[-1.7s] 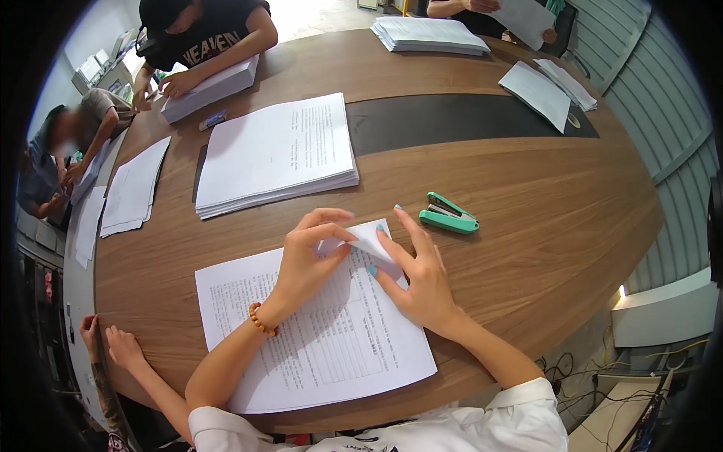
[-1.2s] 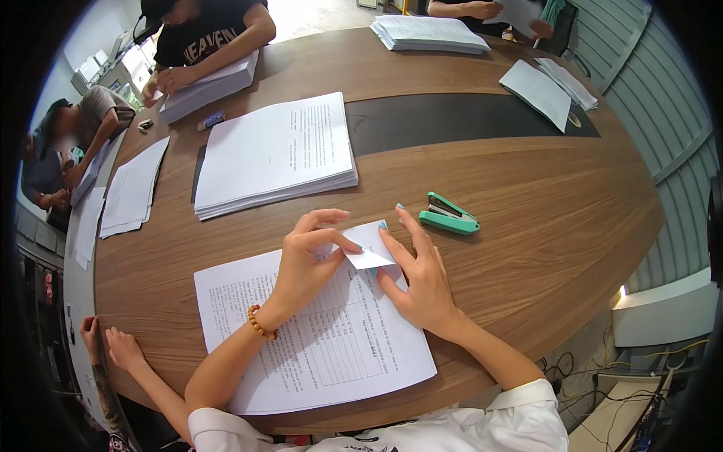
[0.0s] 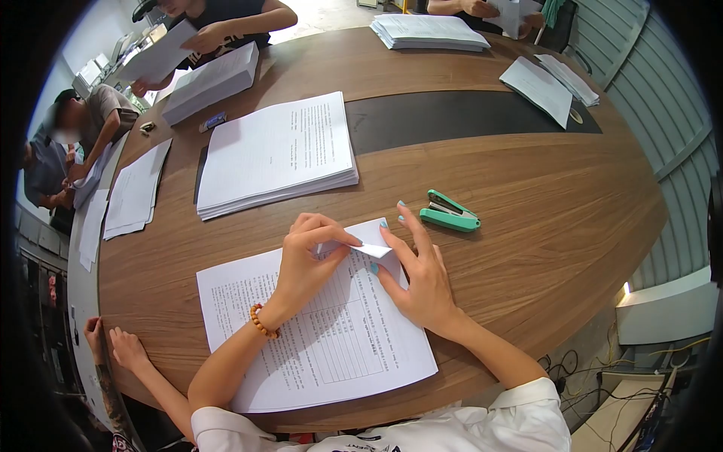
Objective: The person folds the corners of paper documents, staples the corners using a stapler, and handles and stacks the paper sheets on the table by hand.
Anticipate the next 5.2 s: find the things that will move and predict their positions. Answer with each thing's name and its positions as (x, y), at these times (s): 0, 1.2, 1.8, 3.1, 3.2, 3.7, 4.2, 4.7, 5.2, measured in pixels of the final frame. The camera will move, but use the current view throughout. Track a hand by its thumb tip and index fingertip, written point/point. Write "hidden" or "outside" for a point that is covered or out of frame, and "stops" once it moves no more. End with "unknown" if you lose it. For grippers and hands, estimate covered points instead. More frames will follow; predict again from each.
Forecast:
green stapler: (451, 214) (451, 214) (451, 214) (413, 225) (405, 227) (398, 229) (400, 227) (484, 197) (485, 198)
set of printed sheets: (317, 318) (319, 319) (319, 324) (314, 327) (312, 328) (310, 329) (312, 329) (302, 315) (266, 146)
left hand: (345, 253)/(354, 245) (349, 248)/(355, 223) (347, 238)/(362, 214) (346, 235)/(362, 215) (349, 234)/(362, 218) (351, 235)/(364, 219) (349, 234)/(362, 218) (276, 249)/(285, 240) (241, 118)/(252, 98)
right hand: (382, 271)/(387, 230) (390, 259)/(389, 224) (391, 240)/(387, 218) (411, 243)/(408, 214) (405, 244)/(402, 218) (397, 244)/(397, 222) (398, 238)/(399, 219) (495, 179)/(467, 181) (494, 181)/(467, 183)

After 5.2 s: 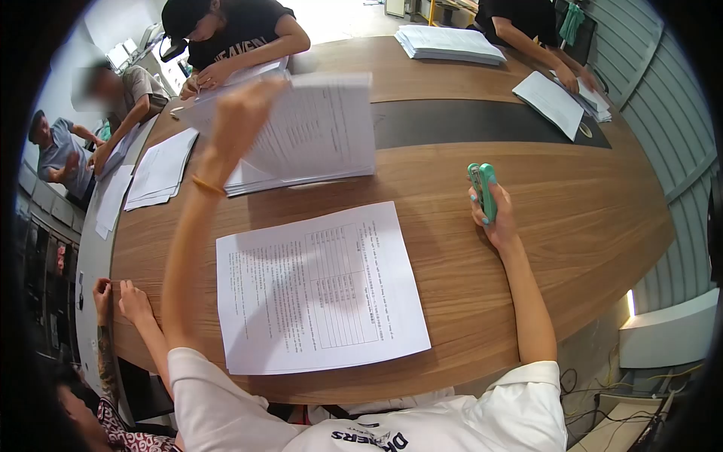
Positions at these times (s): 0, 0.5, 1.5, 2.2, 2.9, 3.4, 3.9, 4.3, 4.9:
green stapler: (483, 190) (440, 151) (472, 215) (462, 228) stops
set of printed sheets: (296, 130) (270, 94) (292, 134) (297, 135) (301, 142) stops
left hand: (277, 104)/(288, 89) (252, 45)/(258, 35) (293, 173)/(304, 163) (304, 172)/(312, 163) (364, 223)/(370, 200) (364, 225)/(372, 201) (364, 223)/(375, 202) (364, 224)/(371, 200) (362, 224)/(365, 220)
right hand: (493, 177)/(470, 179) (457, 132)/(410, 144) (468, 223)/(461, 208) (456, 239)/(460, 227) (410, 206)/(398, 199) (403, 222)/(394, 209) (404, 220)/(395, 206) (387, 239)/(395, 205) (390, 240)/(394, 210)

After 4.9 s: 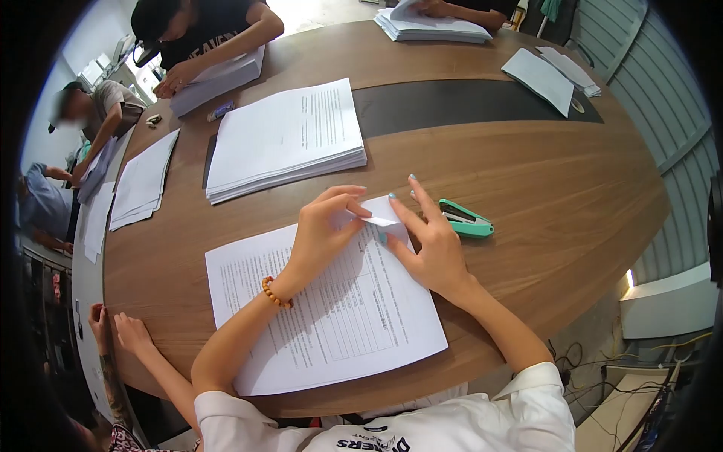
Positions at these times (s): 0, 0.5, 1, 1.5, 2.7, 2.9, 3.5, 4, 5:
left hand: (361, 222)/(365, 217) (361, 224)/(367, 216) (359, 226)/(368, 217) (358, 226)/(365, 218) (357, 226)/(362, 220) (359, 224)/(364, 217) (358, 226)/(365, 217) (357, 229)/(364, 220) (360, 224)/(371, 192)
right hand: (393, 236)/(395, 202) (397, 233)/(398, 196) (400, 234)/(393, 205) (399, 234)/(397, 198) (397, 235)/(393, 208) (398, 231)/(396, 202) (398, 232)/(391, 204) (397, 231)/(394, 201) (405, 222)/(400, 198)

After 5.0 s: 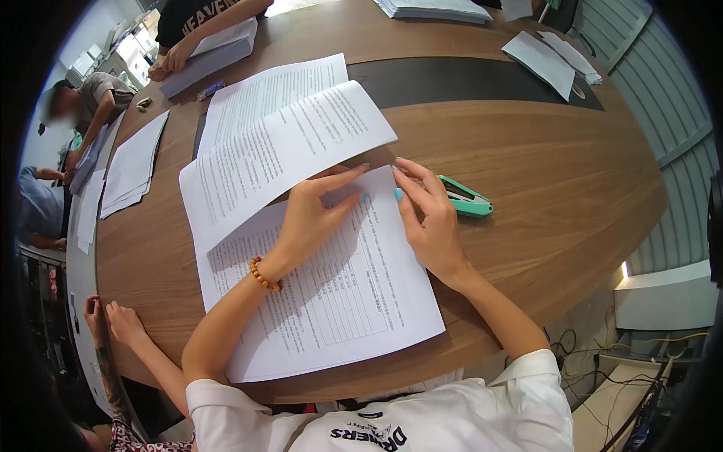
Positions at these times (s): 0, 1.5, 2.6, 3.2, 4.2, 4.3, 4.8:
left hand: (355, 201)/(366, 167) (357, 182)/(370, 162) (359, 183)/(371, 165) (356, 183)/(367, 168) (364, 179)/(369, 168) stops
right hand: (401, 199)/(397, 174) (405, 184)/(396, 170) (406, 181)/(396, 168) (403, 178)/(395, 166) (392, 173)/(387, 164) (392, 172)/(385, 160) (393, 162)/(381, 161)

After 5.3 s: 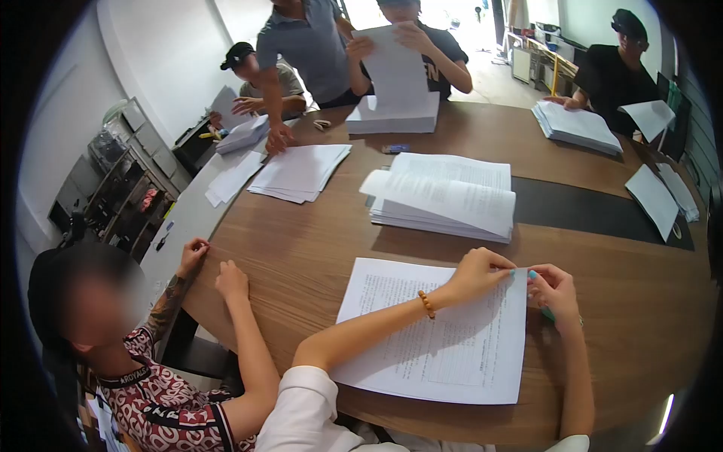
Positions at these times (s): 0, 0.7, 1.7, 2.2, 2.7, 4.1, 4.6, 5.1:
right hand: (529, 274)/(525, 272) (534, 286)/(530, 273) (536, 284)/(532, 271) (534, 284)/(528, 269) (530, 285)/(530, 268) (525, 278)/(523, 275) (550, 295)/(543, 298) (519, 325)/(524, 325)

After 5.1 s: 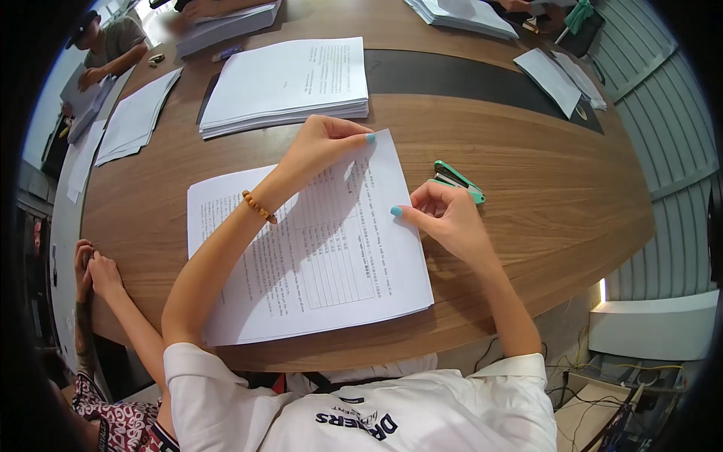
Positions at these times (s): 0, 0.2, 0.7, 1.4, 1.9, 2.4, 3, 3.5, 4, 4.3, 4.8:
green stapler: (461, 183) (461, 183) (451, 185) (413, 150) (406, 155) (405, 152) (408, 153) (454, 163) (456, 166) (457, 168) (460, 171)
set of printed sheets: (312, 242) (312, 242) (312, 245) (303, 243) (302, 243) (302, 243) (303, 245) (304, 246) (295, 185) (294, 187) (364, 112)
left hand: (368, 141)/(367, 139) (366, 141)/(366, 138) (368, 142)/(371, 139) (369, 150)/(378, 142) (368, 149)/(374, 142) (369, 151)/(374, 143) (368, 151)/(375, 143) (366, 147)/(373, 140) (294, 57)/(299, 53) (275, 56)/(284, 46) (188, 118)/(196, 114)
right hand: (399, 212)/(407, 210) (400, 206)/(406, 210) (446, 199)/(457, 176) (409, 172)/(420, 143) (402, 175)/(421, 154) (397, 171)/(420, 153) (403, 168)/(419, 150) (445, 166)/(459, 147) (391, 173)/(390, 162) (400, 156)/(393, 155) (458, 106)/(447, 107)

